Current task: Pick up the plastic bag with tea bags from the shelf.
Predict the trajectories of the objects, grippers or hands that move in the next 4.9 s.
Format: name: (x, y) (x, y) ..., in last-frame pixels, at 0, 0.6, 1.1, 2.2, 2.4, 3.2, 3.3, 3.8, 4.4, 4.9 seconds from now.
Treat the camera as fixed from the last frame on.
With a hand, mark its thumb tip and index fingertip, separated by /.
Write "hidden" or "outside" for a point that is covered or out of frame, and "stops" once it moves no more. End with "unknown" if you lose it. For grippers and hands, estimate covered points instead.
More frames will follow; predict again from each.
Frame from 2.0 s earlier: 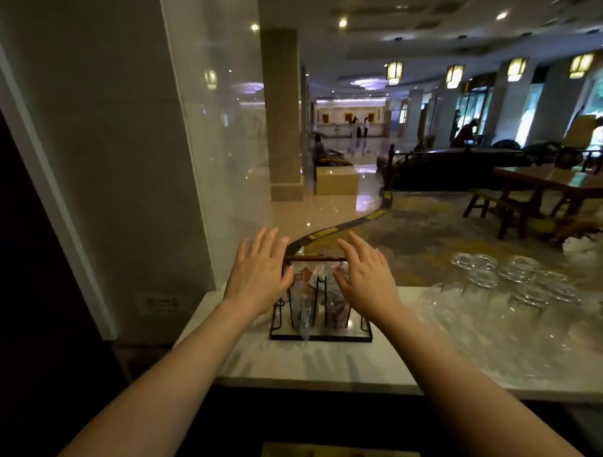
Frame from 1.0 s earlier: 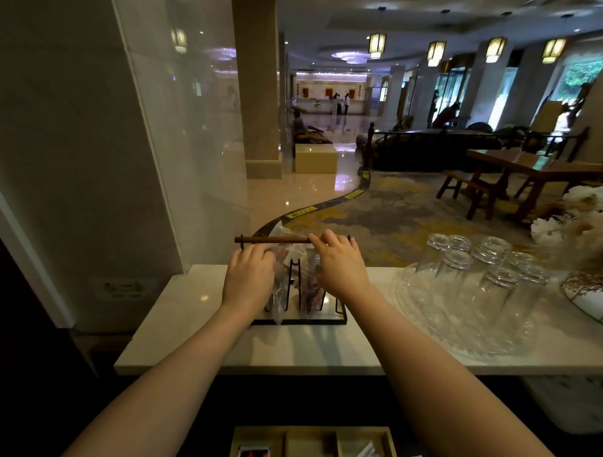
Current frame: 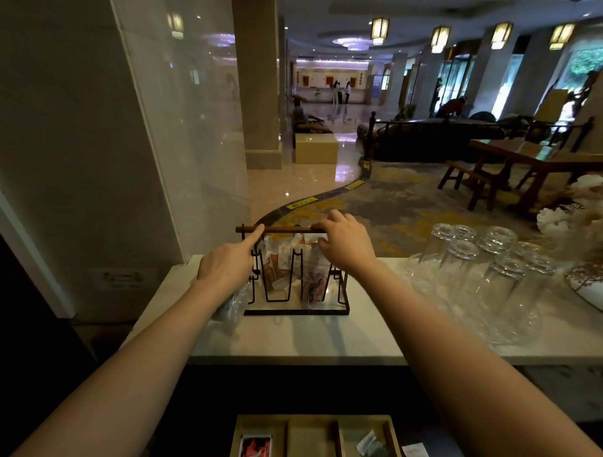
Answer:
clear plastic bag for red tea bags: (317, 277) (317, 277) (317, 277) (317, 277) (317, 277) (310, 277) (312, 272) (317, 255) (319, 408) outside
clear plastic bag for grey tea bags: (234, 303) (236, 295) (232, 297) (240, 320) (226, 323) (236, 323) (238, 326) (240, 329) outside outside
clear plastic bag for orange tea bags: (285, 261) (278, 258) (287, 229) (277, 297) (277, 298) (265, 299) (266, 300) (269, 321) outside outside
left hand: (246, 246)/(261, 218) (247, 237)/(262, 220) (245, 239)/(261, 220) (309, 250)/(296, 232) (282, 257)/(280, 261) (264, 256)/(262, 264) (263, 264)/(266, 271) (278, 268)/(275, 245) (272, 355)/(263, 351) outside
right hand: (318, 236)/(313, 222) (323, 219)/(327, 219) (319, 176)/(315, 180) (311, 196)/(310, 203) (311, 206)/(309, 220) (311, 255)/(309, 259) (310, 245)/(311, 251) (339, 179)/(336, 191) (324, 336)/(313, 340) outside

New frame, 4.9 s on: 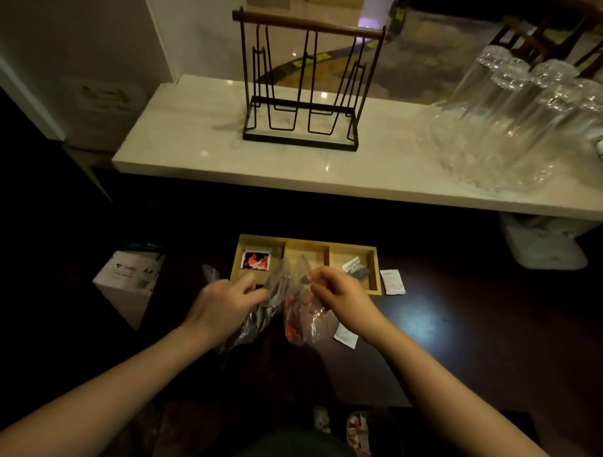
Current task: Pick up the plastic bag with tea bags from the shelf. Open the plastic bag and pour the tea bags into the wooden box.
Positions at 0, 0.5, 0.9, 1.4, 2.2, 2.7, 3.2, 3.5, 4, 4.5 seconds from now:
clear plastic bag for red tea bags: (307, 309) (330, 328) (342, 331) (327, 342) (331, 335) (334, 325) (326, 329) (341, 307) (296, 270) (240, 242)
clear plastic bag for grey tea bags: (215, 287) (234, 322) (232, 320) (240, 336) stops
clear plastic bag for orange tea bags: (261, 309) (289, 343) (291, 346) (288, 365) (288, 365) (288, 365) (288, 365) (294, 342) (297, 348) (297, 348)
left hand: (251, 301)/(258, 298) (295, 344)/(301, 327) (288, 348)/(296, 325) (333, 307)/(327, 310) (324, 303)/(326, 313) (322, 291)/(319, 299) (318, 287)/(320, 297) (295, 323)/(298, 311) (268, 258)/(294, 265) (198, 215)/(211, 226)
right hand: (315, 285)/(306, 282) (339, 317)/(337, 318) (361, 319)/(356, 323) (324, 325)/(322, 316) (332, 317)/(328, 316) (356, 298)/(353, 286) (329, 297)/(331, 294) (339, 269)/(344, 269) (299, 230)/(302, 230) (292, 233)/(288, 230)

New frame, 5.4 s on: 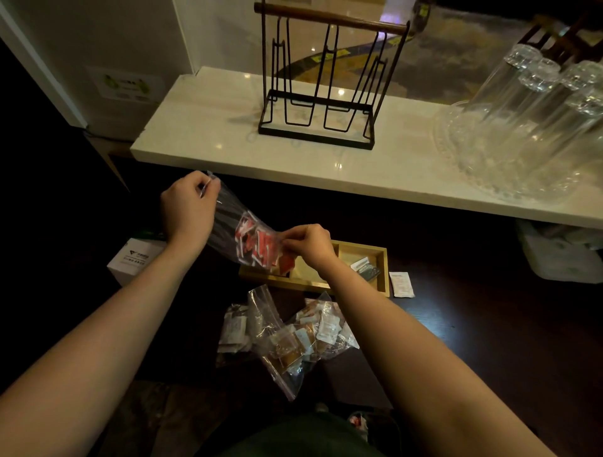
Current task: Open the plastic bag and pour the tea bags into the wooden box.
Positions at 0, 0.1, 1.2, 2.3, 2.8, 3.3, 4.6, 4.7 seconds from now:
clear plastic bag for red tea bags: (243, 229) (242, 229) (267, 211) (416, 273) (424, 295) (427, 304) stops
clear plastic bag for grey tea bags: (243, 327) (243, 327) (243, 327) (243, 327) (259, 323) (275, 310) (285, 313) (288, 315)
left hand: (213, 177)/(211, 196) (219, 175)/(215, 194) (271, 165)/(270, 174) (268, 272)/(265, 273) (268, 300)/(265, 300) (273, 276)/(272, 277) (279, 279)/(285, 292) (282, 278)/(285, 291)
right hand: (286, 241)/(282, 237) (285, 241)/(282, 238) (286, 244)/(285, 245) (453, 289)/(454, 294) (438, 328)/(454, 329) (286, 292)/(282, 286) (277, 291)/(277, 290) (281, 289)/(282, 288)

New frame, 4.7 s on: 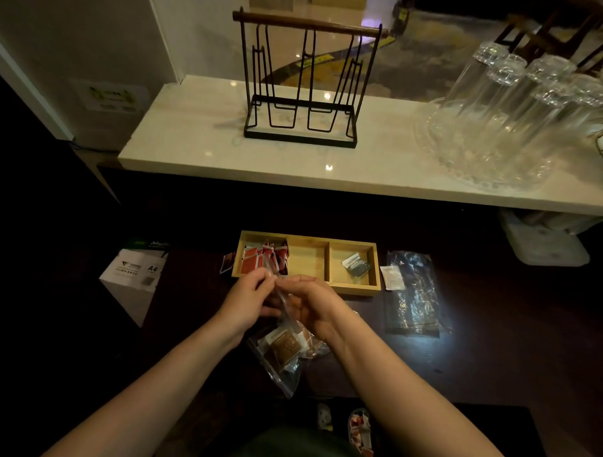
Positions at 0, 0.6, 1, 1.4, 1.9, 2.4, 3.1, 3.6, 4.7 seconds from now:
clear plastic bag for grey tea bags: (278, 307) (287, 294) (281, 295) (285, 290) (288, 257) (328, 241) (364, 227) (388, 224) (419, 284)
clear plastic bag for orange tea bags: (288, 351) (288, 351) (288, 351) (288, 351) (288, 351) (288, 351) (288, 351) (288, 351) (302, 337)
left hand: (274, 275)/(277, 288) (260, 279)/(251, 288) (277, 267)/(276, 279) (247, 259)/(253, 266) (247, 249)/(249, 263) (291, 216)/(286, 229) (329, 204)/(323, 212) (300, 242)/(298, 248) (261, 348)/(266, 352)
right hand: (272, 285)/(274, 285) (318, 264)/(316, 268) (273, 290)/(270, 252) (278, 256)/(287, 257) (341, 235)/(339, 232) (372, 248)/(366, 242) (384, 250)/(377, 245) (427, 250)/(423, 247) (364, 293)/(366, 288)

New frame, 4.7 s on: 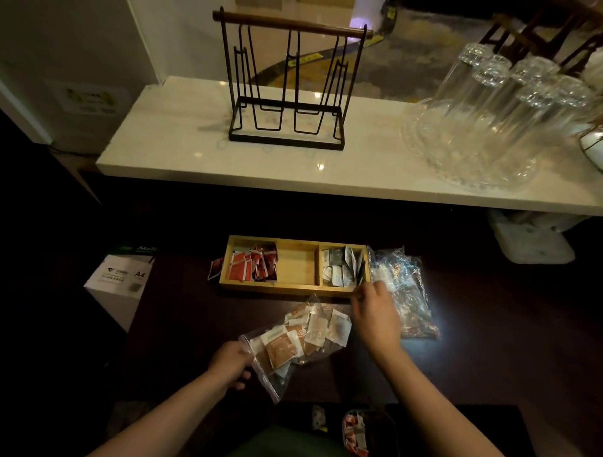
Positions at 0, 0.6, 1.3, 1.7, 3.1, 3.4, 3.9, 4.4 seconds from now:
clear plastic bag for orange tea bags: (292, 344) (273, 306) (273, 314) (279, 312) (273, 320) (272, 319) (260, 273) (245, 239)
left hand: (251, 356)/(255, 360) (280, 284)/(284, 293) (284, 289)/(281, 298) (279, 290)/(278, 300) (268, 278)/(264, 287) (262, 280)/(260, 292) (231, 269)/(252, 273) (196, 216)/(198, 228)
right hand: (354, 297)/(356, 292) (277, 300)/(281, 281) (278, 304)/(281, 296) (284, 301)/(278, 298) (269, 308)/(264, 277) (271, 288)/(269, 280) (279, 227)/(281, 227) (306, 227)/(301, 226)

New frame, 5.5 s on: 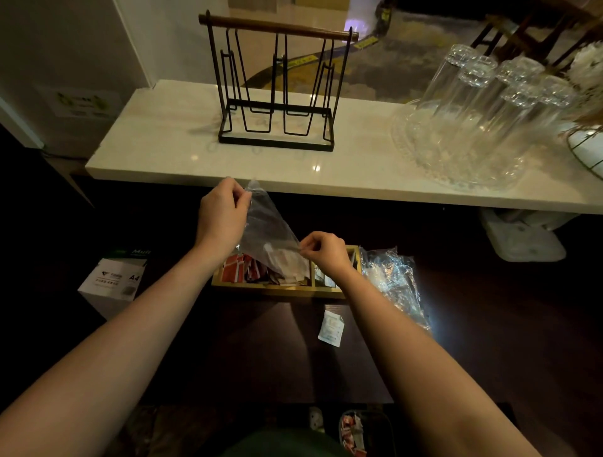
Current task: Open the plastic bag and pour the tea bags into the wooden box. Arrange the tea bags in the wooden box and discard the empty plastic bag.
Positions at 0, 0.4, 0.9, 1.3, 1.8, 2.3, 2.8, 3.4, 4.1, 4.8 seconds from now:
clear plastic bag for orange tea bags: (269, 233) (273, 231) (270, 227) (272, 231) (340, 226) (393, 292) (411, 294) stops
single white and orange tea bag: (331, 328) (331, 328) (331, 328) (331, 328) (331, 328) (331, 328) (331, 328) (323, 313) (326, 314) (322, 283)
single red tea bag: (205, 271) (205, 271) (205, 271) (205, 271) (205, 271) (205, 271) (205, 271) (206, 273) (230, 254) hidden
left hand: (246, 188)/(244, 197) (253, 186)/(250, 192) (241, 183)/(238, 189) (239, 201)/(249, 207) (238, 232)/(243, 234) (214, 263)/(217, 263) (188, 281)/(181, 263) (208, 287)/(210, 264) (245, 275)/(238, 251) (263, 277)/(265, 256)
right hand: (302, 253)/(299, 250) (307, 249)/(307, 250) (320, 245)/(320, 245) (295, 254)/(309, 209) (373, 248)/(370, 242) (413, 311)/(411, 299) (351, 309)/(354, 294) (315, 367)/(322, 338) (330, 356)/(324, 329) (328, 286)/(327, 281)

